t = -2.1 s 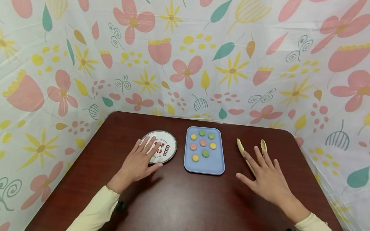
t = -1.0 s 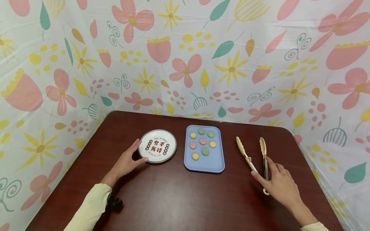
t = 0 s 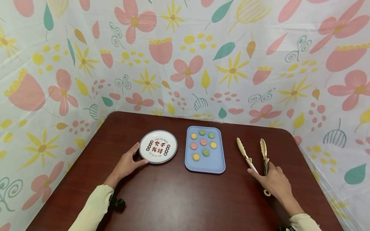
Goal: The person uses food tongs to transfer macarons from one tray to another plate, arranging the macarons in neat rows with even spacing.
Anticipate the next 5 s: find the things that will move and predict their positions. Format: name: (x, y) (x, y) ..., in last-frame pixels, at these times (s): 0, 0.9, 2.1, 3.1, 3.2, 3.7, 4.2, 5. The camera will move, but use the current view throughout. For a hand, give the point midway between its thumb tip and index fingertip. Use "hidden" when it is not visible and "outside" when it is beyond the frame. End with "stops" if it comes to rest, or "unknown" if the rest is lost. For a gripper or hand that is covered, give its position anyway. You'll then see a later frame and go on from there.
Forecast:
yellow-tipped food tongs: (257, 164) (257, 163) (265, 157) (242, 148) (241, 149) (232, 152) (229, 153) (226, 154)
right hand: (266, 166) (266, 167) (276, 162) (256, 152) (253, 153) (245, 156) (242, 157) (240, 157)

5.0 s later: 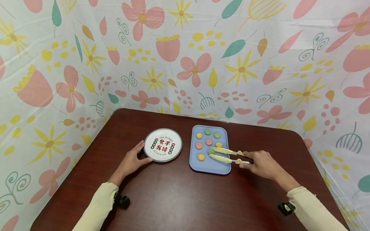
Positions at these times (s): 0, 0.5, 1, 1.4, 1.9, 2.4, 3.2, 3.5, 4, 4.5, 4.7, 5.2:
yellow-tipped food tongs: (234, 157) (232, 149) (218, 136) (202, 131) (182, 130) (174, 134) (172, 136) (175, 132) (196, 123) (213, 137) (216, 143) (221, 158)
green macaron: (212, 152) (210, 144) (196, 134) (182, 128) (164, 129) (157, 133) (156, 137) stops
right hand: (247, 159) (246, 151) (231, 139) (216, 133) (196, 133) (188, 135) (185, 137) (189, 133) (210, 128) (229, 141) (231, 148) (236, 161)

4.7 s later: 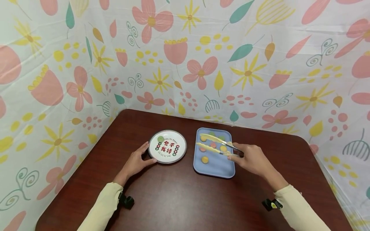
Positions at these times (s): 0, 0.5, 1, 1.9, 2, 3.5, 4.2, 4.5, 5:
yellow-tipped food tongs: (221, 146) (226, 161) (226, 165) (226, 165) (227, 165) (195, 133) (186, 136) stops
yellow macaron: (205, 160) (205, 160) (205, 160) (205, 158) (205, 158) (177, 130) (170, 134) (169, 135) (168, 137)
right hand: (236, 151) (240, 164) (241, 168) (240, 169) (241, 168) (209, 136) (199, 139) stops

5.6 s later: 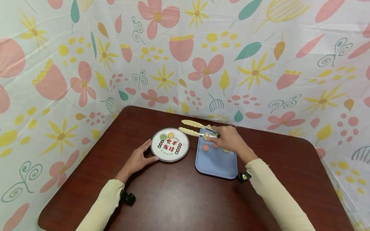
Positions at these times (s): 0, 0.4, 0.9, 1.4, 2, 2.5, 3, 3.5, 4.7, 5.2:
yellow-tipped food tongs: (201, 130) (222, 132) (240, 143) (247, 153) (248, 155) (247, 154) (247, 155) (246, 147) (209, 137) (200, 139)
yellow macaron: (225, 150) (225, 150) (225, 150) (225, 150) (225, 150) (227, 149) (226, 149) (225, 139) (189, 133) (182, 136)
right hand: (214, 133) (236, 136) (255, 149) (262, 158) (262, 160) (261, 159) (262, 159) (261, 152) (222, 140) (212, 145)

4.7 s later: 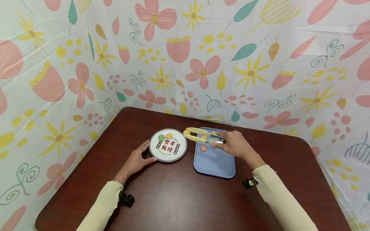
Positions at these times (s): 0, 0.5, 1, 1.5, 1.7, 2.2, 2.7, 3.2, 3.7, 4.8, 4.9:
yellow-tipped food tongs: (206, 137) (197, 139) (194, 139) (194, 139) (196, 139) (211, 135) (224, 142) (226, 151) (224, 155) stops
yellow macaron: (187, 133) (179, 136) (177, 137) (176, 139) stops
right hand: (219, 140) (210, 144) (207, 142) (207, 142) (209, 142) (224, 139) (238, 148) (240, 156) (237, 159) stops

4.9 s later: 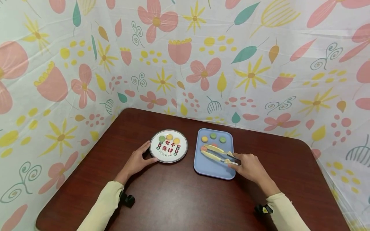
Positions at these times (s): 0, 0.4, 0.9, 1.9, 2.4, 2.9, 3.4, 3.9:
yellow-tipped food tongs: (223, 156) (224, 155) (222, 146) (192, 141) (182, 144) (179, 145) (184, 141) (205, 136)
pink macaron: (204, 148) (205, 147) (203, 139) (173, 137) (166, 140) (162, 142) stops
right hand: (236, 160) (237, 159) (236, 151) (205, 144) (196, 147) (193, 148) (198, 145) (218, 141)

